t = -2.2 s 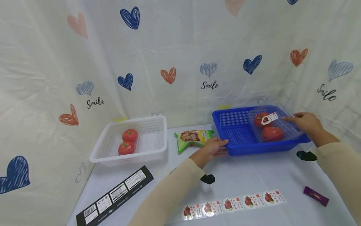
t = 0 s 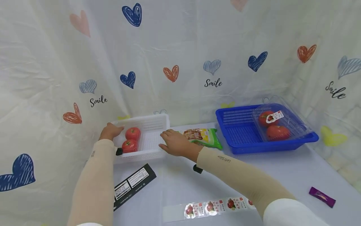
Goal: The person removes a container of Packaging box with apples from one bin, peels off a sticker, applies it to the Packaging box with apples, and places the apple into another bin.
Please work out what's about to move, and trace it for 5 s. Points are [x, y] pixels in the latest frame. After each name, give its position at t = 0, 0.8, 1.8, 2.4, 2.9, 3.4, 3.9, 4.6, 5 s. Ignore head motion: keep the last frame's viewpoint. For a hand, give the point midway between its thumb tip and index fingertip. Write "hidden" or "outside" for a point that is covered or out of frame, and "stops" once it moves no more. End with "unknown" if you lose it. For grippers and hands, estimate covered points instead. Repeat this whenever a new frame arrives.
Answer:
clear plastic box with two apples: [132, 139] [138, 139] [137, 137] [136, 131] [142, 130] [148, 133] [155, 137] [166, 142] [173, 148]
left hand: [120, 127] [131, 128] [123, 123] [120, 119] [125, 120] [131, 121] [135, 126] [143, 134] [148, 143]
right hand: [165, 141] [151, 145] [147, 142] [152, 133] [161, 128] [170, 130] [179, 132] [191, 135] [199, 139]

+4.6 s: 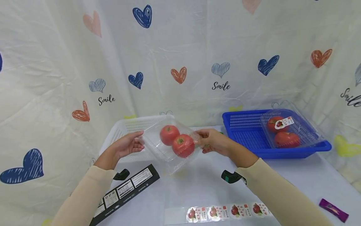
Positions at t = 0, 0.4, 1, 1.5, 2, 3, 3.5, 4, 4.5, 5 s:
clear plastic box with two apples: [171, 144] [178, 150] [187, 160] [194, 166] [198, 170] [202, 168] stops
left hand: [148, 135] [154, 143] [159, 157] [165, 167] [172, 176] [178, 182] [183, 181] stops
right hand: [197, 138] [204, 142] [216, 147] [224, 156] [230, 156] [232, 154] [232, 153] [232, 153] [232, 154] [232, 156]

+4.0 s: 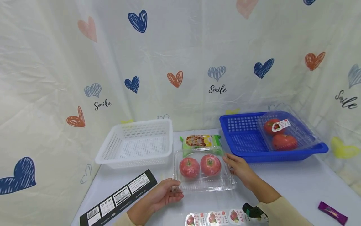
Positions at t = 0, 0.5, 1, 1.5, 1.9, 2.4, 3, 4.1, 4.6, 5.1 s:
apple label sticker: [195, 220] [195, 220] [195, 220] [195, 220] [195, 220] [195, 220] [195, 220] [205, 211] [202, 209] [201, 212]
left hand: [183, 185] [184, 184] [183, 185] [183, 184] [186, 192] [184, 217] [181, 223] [194, 199] stops
right hand: [229, 156] [230, 157] [230, 159] [229, 162] [231, 162] [230, 168] [214, 192] [203, 200] [201, 206] [200, 209]

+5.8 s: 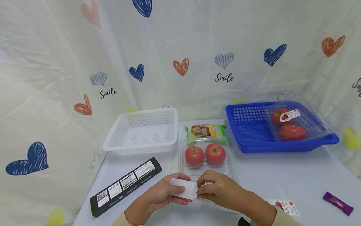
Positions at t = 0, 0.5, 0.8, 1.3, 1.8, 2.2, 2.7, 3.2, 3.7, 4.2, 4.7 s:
apple label sticker: [203, 197] [201, 197] [202, 197] [204, 192] [205, 187] [212, 184] [215, 175] [211, 166] [209, 158] [206, 153] [206, 153]
left hand: [194, 185] [185, 185] [181, 191] [181, 200] [179, 205] [176, 206] [179, 188] [186, 164] stops
right hand: [203, 197] [203, 196] [205, 195] [209, 192] [214, 186] [217, 179] [216, 175] [212, 162] [211, 151] [210, 146] [208, 148]

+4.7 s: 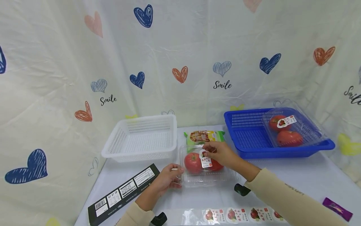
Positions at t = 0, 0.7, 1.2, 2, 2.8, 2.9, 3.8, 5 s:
right hand: [208, 153] [206, 153] [206, 154] [205, 153] [206, 157] [207, 158] [214, 163] [211, 153]

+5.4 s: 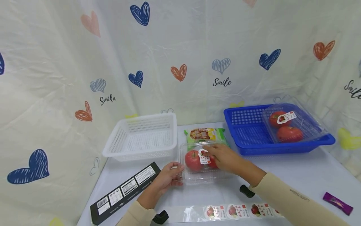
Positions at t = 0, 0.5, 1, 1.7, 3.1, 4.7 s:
clear plastic box with two apples: [205, 163] [205, 163] [205, 163] [207, 162] [209, 170] hidden
left hand: [188, 167] [188, 167] [188, 167] [188, 176] [190, 172] unknown
right hand: [211, 153] [218, 161] [217, 160] [217, 141] [225, 156] unknown

